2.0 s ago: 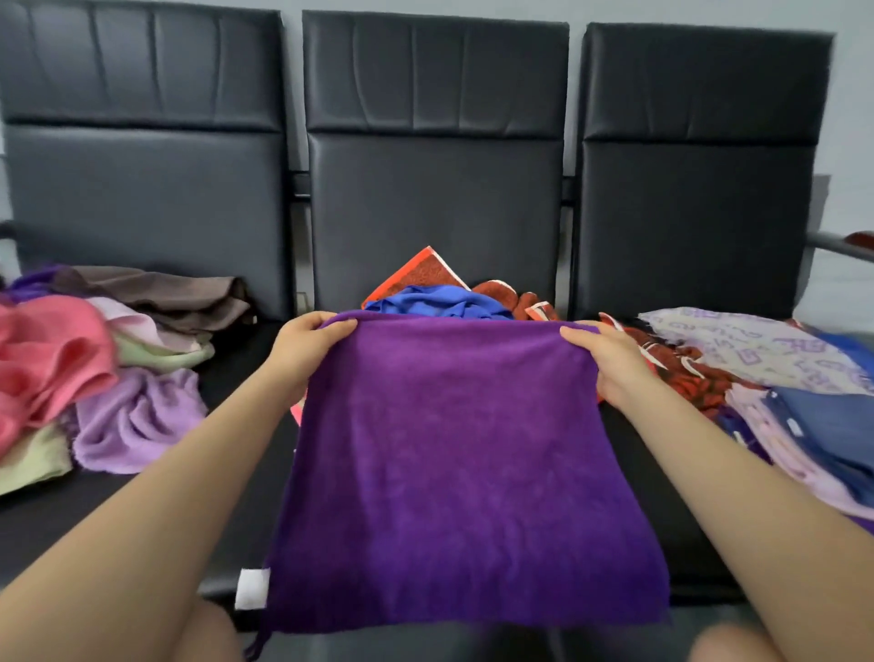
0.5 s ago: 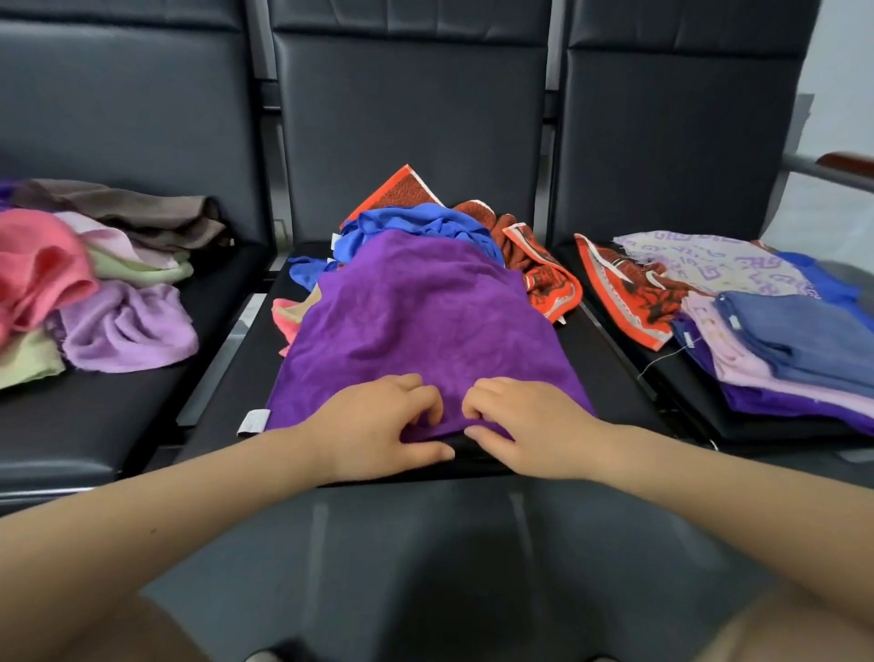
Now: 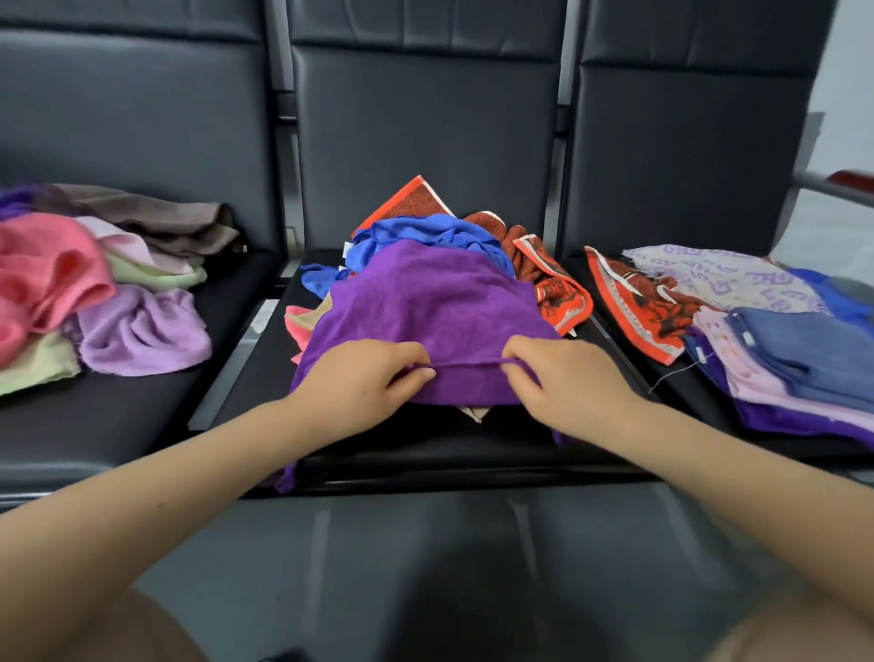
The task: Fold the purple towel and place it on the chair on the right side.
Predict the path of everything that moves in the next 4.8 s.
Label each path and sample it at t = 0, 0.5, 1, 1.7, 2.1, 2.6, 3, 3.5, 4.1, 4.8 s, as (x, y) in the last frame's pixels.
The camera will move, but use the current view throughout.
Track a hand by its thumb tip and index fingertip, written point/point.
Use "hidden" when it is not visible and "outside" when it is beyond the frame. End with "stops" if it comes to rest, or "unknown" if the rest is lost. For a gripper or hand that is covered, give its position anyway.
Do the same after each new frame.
solid purple towel: (430, 328) (449, 317) (464, 409) (454, 372) (452, 377) (452, 374) (458, 361) (463, 360) (401, 376) (375, 370)
left hand: (437, 368)/(425, 369) (336, 348)/(333, 354) (347, 457)/(335, 435) (357, 325)/(330, 329) (337, 319)/(331, 325) (339, 339)/(330, 341) (326, 306)/(330, 321) (313, 313)/(297, 303) (360, 327)/(359, 352) (315, 335)/(296, 349)
right hand: (503, 356)/(509, 357) (602, 340)/(595, 355) (589, 408)/(586, 430) (570, 300)/(566, 320) (549, 312)/(555, 333) (547, 338)/(562, 350) (578, 308)/(575, 320) (574, 308)/(567, 311) (414, 310)/(405, 322) (390, 359)/(414, 360)

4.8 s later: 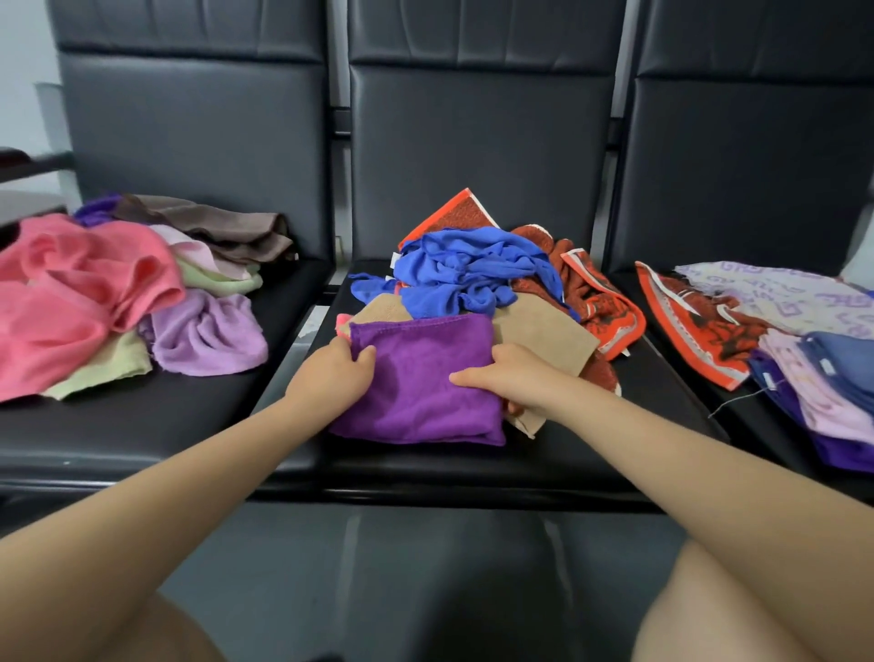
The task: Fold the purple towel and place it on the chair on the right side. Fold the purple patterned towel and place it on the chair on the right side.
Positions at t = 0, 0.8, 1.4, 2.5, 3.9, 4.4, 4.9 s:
solid purple towel: (423, 381) (654, 332) (794, 394) outside outside stops
purple patterned fringed towel: (778, 298) (778, 298) (778, 298) (778, 298) (823, 254) (762, 181) (545, 380)
left hand: (367, 343)/(347, 357) (582, 310)/(601, 346) (693, 351)/(698, 349) (706, 332)/(713, 343) (705, 327)/(709, 331) (582, 128)/(607, 133) (522, 276)/(535, 286)
right hand: (441, 371)/(462, 372) (671, 283)/(646, 284) (859, 338)/(829, 340) (851, 402)/outside outside outside (610, 199)/(606, 203)

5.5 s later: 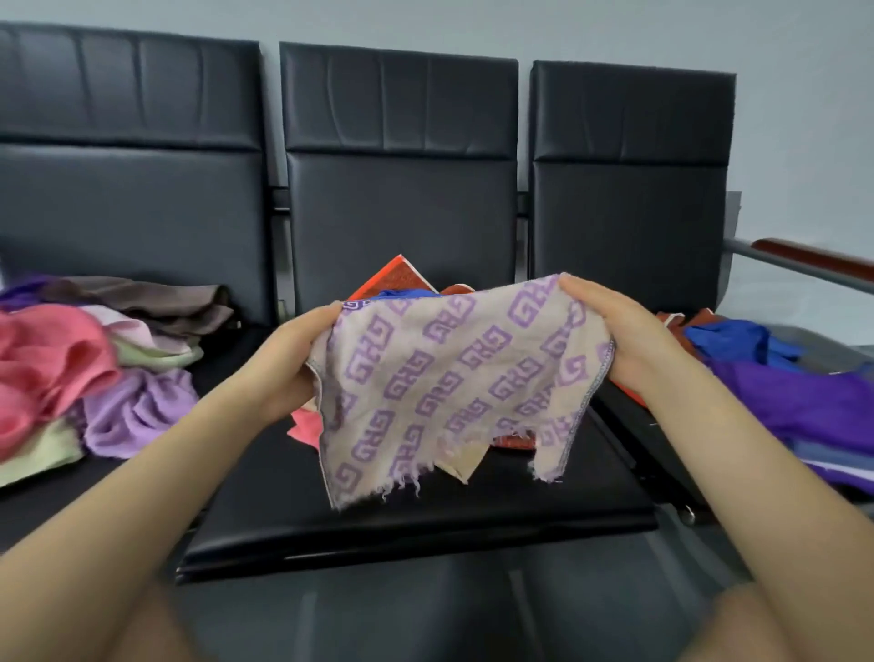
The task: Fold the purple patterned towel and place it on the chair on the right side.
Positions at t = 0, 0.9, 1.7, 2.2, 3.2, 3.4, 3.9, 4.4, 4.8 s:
purple patterned fringed towel: (457, 382) (433, 443) (389, 444) (354, 473) (348, 468) (362, 466) (367, 460) (373, 451) (375, 451)
left hand: (348, 308)/(380, 322) (345, 352)/(348, 354) (259, 394)/(266, 397) (284, 406)/(290, 425) (315, 372)/(312, 384) (342, 368)/(334, 380) (339, 349)/(330, 347) (337, 424)/(314, 384) (320, 461)/(329, 429)
right hand: (556, 282)/(538, 293) (523, 347)/(526, 336) (414, 337)/(396, 333) (366, 367)/(354, 356) (391, 358)/(413, 363) (415, 352)/(424, 355) (424, 356)/(424, 349) (383, 480)/(391, 467) (435, 522)/(404, 501)

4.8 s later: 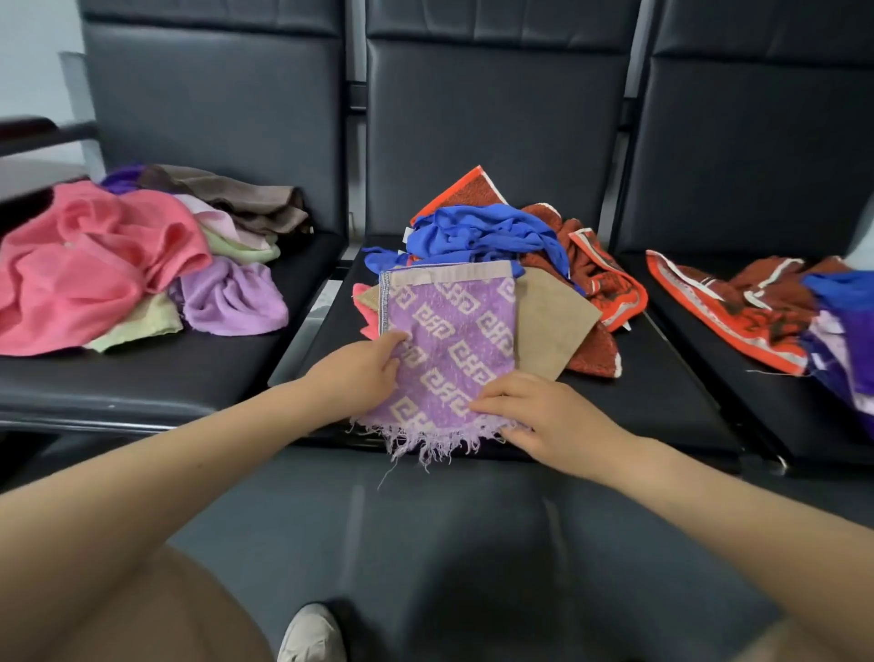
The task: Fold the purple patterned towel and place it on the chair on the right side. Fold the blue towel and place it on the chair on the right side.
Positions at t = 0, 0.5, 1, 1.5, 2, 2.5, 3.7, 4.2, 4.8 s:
purple patterned fringed towel: (445, 358) (449, 324) (437, 340) (437, 385) (441, 379) (441, 382) outside outside outside
left hand: (393, 359)/(401, 331) (444, 383)/(410, 373) (401, 339)/(391, 354) (405, 342)/(375, 351) (396, 328)/(379, 309) (409, 381)/(372, 381) outside/(869, 309) outside (858, 292)/(854, 300)
right hand: (503, 430)/(473, 406) (466, 342)/(487, 359) (475, 346)/(481, 361) (487, 372)/(508, 389) (478, 348)/(504, 306) (477, 375)/(507, 378) outside outside outside

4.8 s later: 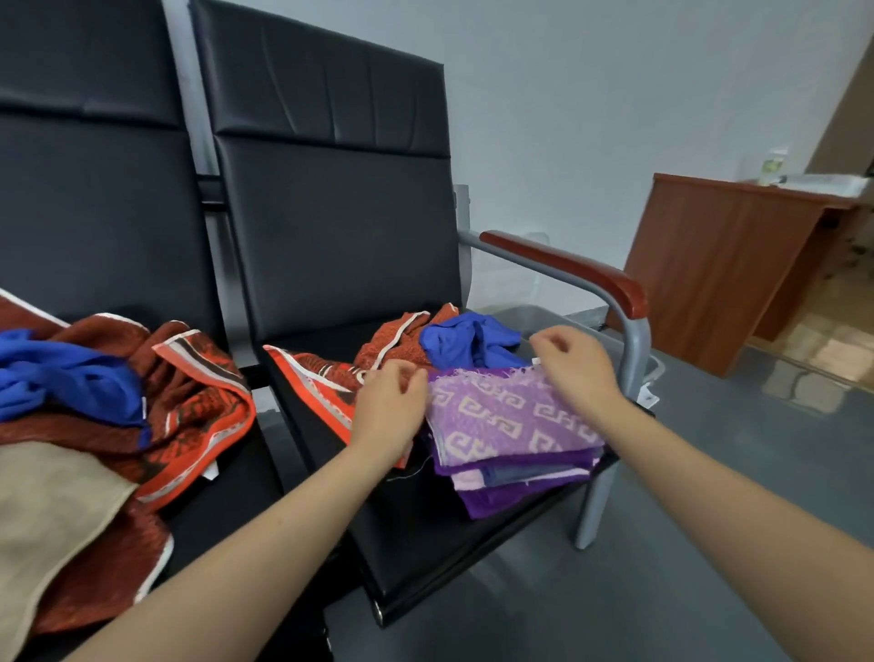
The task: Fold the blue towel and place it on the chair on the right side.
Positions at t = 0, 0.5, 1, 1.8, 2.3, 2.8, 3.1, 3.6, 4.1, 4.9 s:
blue towel with white tag: (470, 341) (466, 338) (469, 255) (119, 478) (63, 583) outside outside outside outside outside
left hand: (418, 366)/(422, 371) (415, 387)/(427, 403) (366, 348)/(387, 361) outside outside outside outside unknown
right hand: (532, 341)/(523, 347) (453, 336)/(474, 335) (483, 197)/(475, 203) (117, 308)/(55, 322) outside outside/(1, 492) (62, 319)/(30, 378) outside (31, 435)/(56, 459) (138, 410)/(152, 398)

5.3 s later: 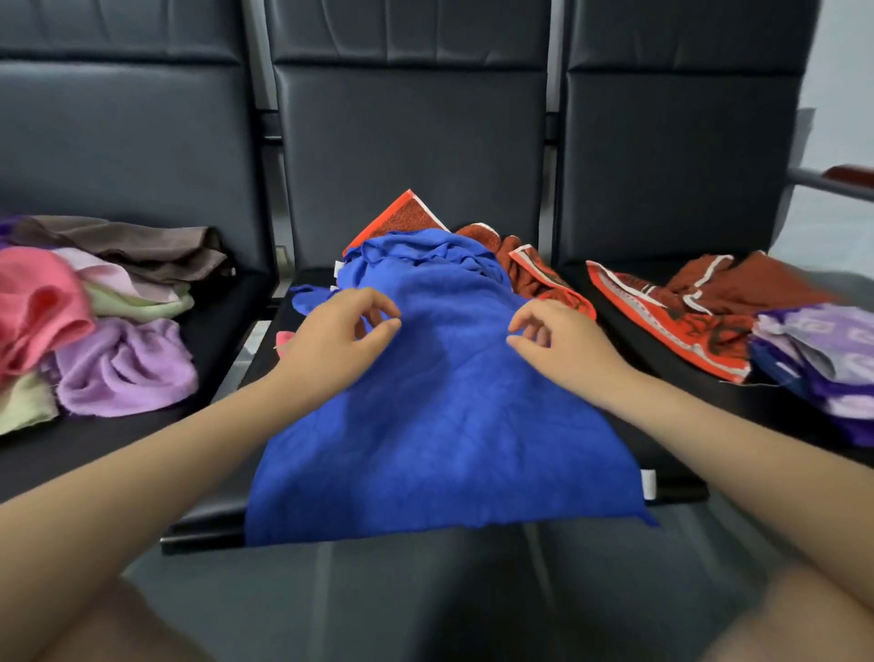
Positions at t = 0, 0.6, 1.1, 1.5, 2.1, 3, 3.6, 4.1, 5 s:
blue towel with white tag: (444, 416) (438, 399) (435, 374) (433, 372) (429, 362) (447, 372) (452, 426) (462, 393) (448, 391)
left hand: (392, 320)/(398, 319) (427, 461)/(432, 464) (472, 485)/(474, 431) (455, 466)/(439, 440) (459, 410)/(435, 404) (320, 445)/(283, 453) (257, 488)/(236, 495) (300, 342)/(313, 358) (340, 339)/(332, 336)
right hand: (511, 337)/(512, 333) (510, 473)/(521, 473) (501, 416)/(507, 420) (492, 445)/(498, 430) (513, 402)/(517, 410) (632, 402)/(610, 412) (653, 453)/(643, 461) (624, 313)/(617, 333) (547, 344)/(563, 350)

